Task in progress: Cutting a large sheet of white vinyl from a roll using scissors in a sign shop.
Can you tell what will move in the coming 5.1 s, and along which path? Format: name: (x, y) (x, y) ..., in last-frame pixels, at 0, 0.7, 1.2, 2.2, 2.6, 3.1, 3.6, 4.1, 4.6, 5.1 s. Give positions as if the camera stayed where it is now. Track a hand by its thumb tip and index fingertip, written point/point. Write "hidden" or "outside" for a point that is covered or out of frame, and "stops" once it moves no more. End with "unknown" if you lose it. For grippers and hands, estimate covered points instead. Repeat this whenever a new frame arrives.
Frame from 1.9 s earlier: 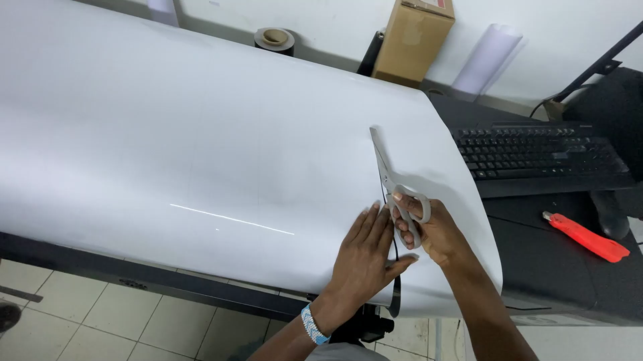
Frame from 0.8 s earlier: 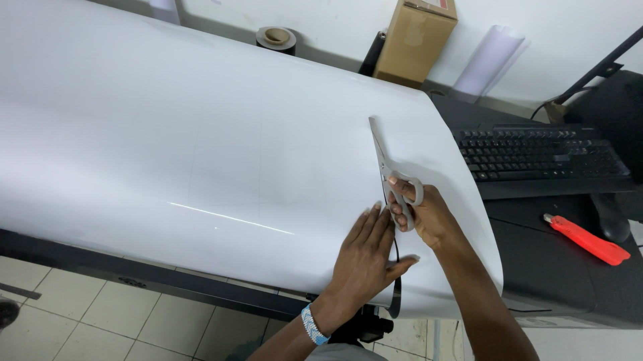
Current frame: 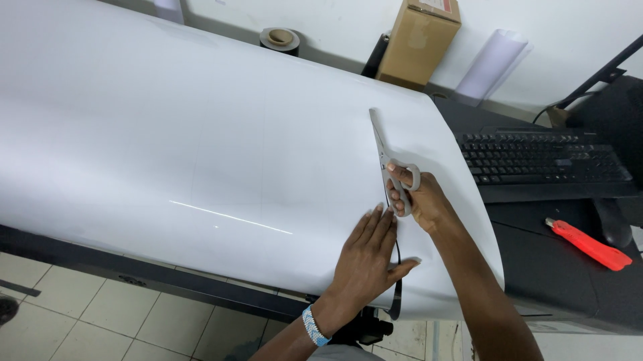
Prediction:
grey scissors: (386, 158) (382, 149) (381, 143) (381, 179) (382, 178) (380, 173) (380, 167) (378, 159) (379, 153) (377, 147)
left hand: (421, 260)/(395, 219) (421, 260)/(395, 220) (421, 261)/(395, 220) (395, 264)/(397, 250) (400, 263)/(399, 243) (401, 257)/(398, 244) stops
right hand: (387, 163)/(389, 188) (385, 152)/(386, 175) (382, 145)/(385, 168) (381, 184)/(382, 208) (384, 181)/(384, 205) (381, 177)/(382, 201) (381, 172)/(381, 195) (381, 163)/(381, 185) (380, 155)/(380, 178) (378, 148)/(380, 170)

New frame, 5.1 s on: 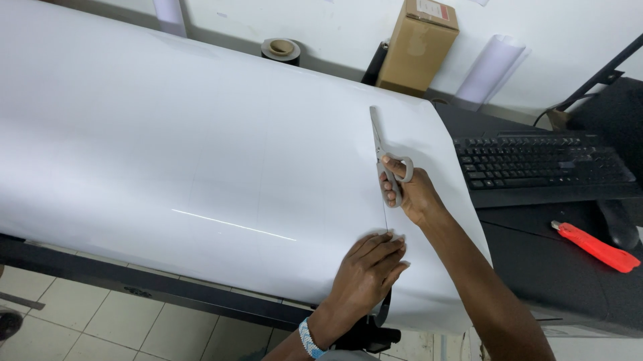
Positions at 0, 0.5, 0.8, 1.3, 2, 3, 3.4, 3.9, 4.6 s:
grey scissors: (381, 154) (380, 147) (379, 143) (378, 138) (376, 168) (376, 161) (375, 156) (375, 152) (374, 144)
left hand: (409, 262)/(405, 250) (409, 262)/(405, 250) (408, 262)/(405, 250) (408, 262)/(404, 251) (384, 251)/(385, 236) (387, 245)/(384, 231) (387, 245)/(384, 230) stops
right hand: (383, 156)/(384, 178) (380, 148)/(383, 169) (379, 145)/(381, 161) (378, 138)/(380, 157) (376, 172)/(377, 193) (374, 165)/(377, 185) (374, 159)/(377, 179) (374, 154)/(378, 172) (372, 146)/(375, 158)

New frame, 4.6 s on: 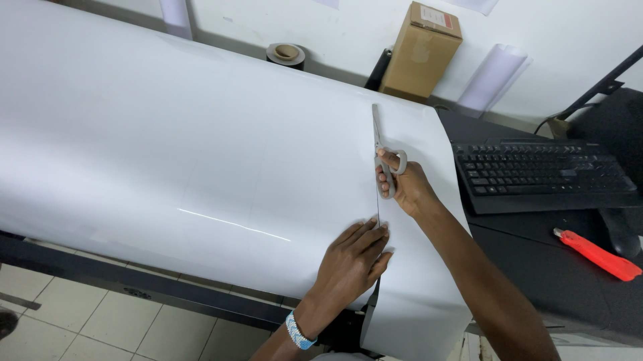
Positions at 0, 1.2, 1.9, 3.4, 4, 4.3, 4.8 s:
large white vinyl sheet: (233, 168) (231, 167) (231, 169) (232, 149) stops
left hand: (391, 248)/(390, 229) (390, 249)/(388, 233) (390, 249)/(389, 232) (385, 248)/(382, 220) stops
right hand: (377, 150)/(380, 162) (375, 139)/(378, 149) (374, 137)/(376, 147) (374, 161)/(373, 182) (373, 156)/(373, 179) (373, 154)/(372, 176) (372, 149)/(373, 170)

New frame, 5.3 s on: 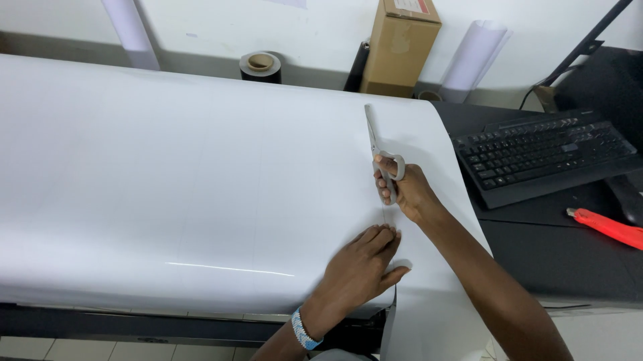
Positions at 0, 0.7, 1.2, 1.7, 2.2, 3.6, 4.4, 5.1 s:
grey scissors: (376, 152) (374, 145) (372, 139) (372, 140) (372, 174) (370, 161) (368, 152) (367, 145)
large white vinyl sheet: (232, 190) (230, 190) (228, 190) (226, 193) (222, 198) (215, 199) stops
left hand: (406, 267)/(397, 237) (407, 267)/(397, 236) (406, 266)/(396, 236) (406, 276)/(398, 244) (377, 265)/(381, 241) stops
right hand: (375, 155)/(378, 176) (372, 148)/(376, 167) (369, 142)/(374, 161) (370, 143)/(374, 159) (370, 178)/(370, 200) (366, 164)/(370, 183) (365, 155)/(368, 174) (363, 147)/(368, 161)

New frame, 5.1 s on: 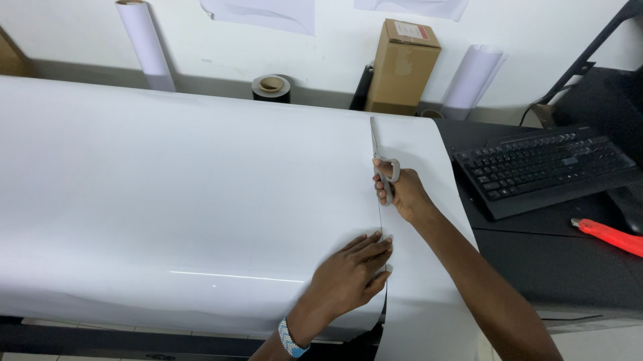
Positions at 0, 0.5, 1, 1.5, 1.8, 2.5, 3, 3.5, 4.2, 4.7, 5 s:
grey scissors: (377, 158) (377, 153) (376, 157) (379, 184) (378, 183) (377, 176) (376, 168) (376, 160) (376, 151) (374, 165) (377, 180)
left hand: (388, 271)/(391, 247) (388, 272)/(390, 249) (390, 285)/(392, 259) (385, 274)/(388, 249) (386, 275)/(385, 250) (385, 275)/(386, 250) (384, 274)/(385, 251) (384, 274)/(385, 250) (384, 275)/(386, 250) (381, 295)/(382, 278) (377, 268)/(378, 244)
right hand: (373, 161)/(378, 174) (372, 154)/(376, 166) (373, 158)/(378, 172) (375, 187)/(375, 208) (373, 186)/(375, 208) (373, 178)/(375, 199) (371, 169)/(373, 189) (371, 160)/(374, 176) (370, 151)/(373, 166) (369, 167)/(371, 187) (370, 183)/(371, 205)

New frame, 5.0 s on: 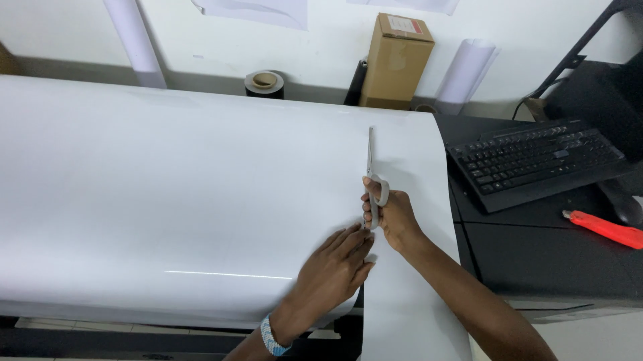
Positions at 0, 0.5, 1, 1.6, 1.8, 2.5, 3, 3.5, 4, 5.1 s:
grey scissors: (371, 175) (369, 171) (368, 167) (368, 159) (367, 158) (368, 150) (367, 155) (360, 177) (359, 174) (355, 167)
right hand: (365, 178)/(366, 200) (362, 173)/(366, 193) (363, 169)/(365, 188) (362, 160)/(365, 178) (362, 158)/(365, 176) (362, 150)/(366, 166) (361, 156)/(364, 173) (357, 178)/(358, 200) (356, 179)/(356, 198) (352, 171)/(355, 190)

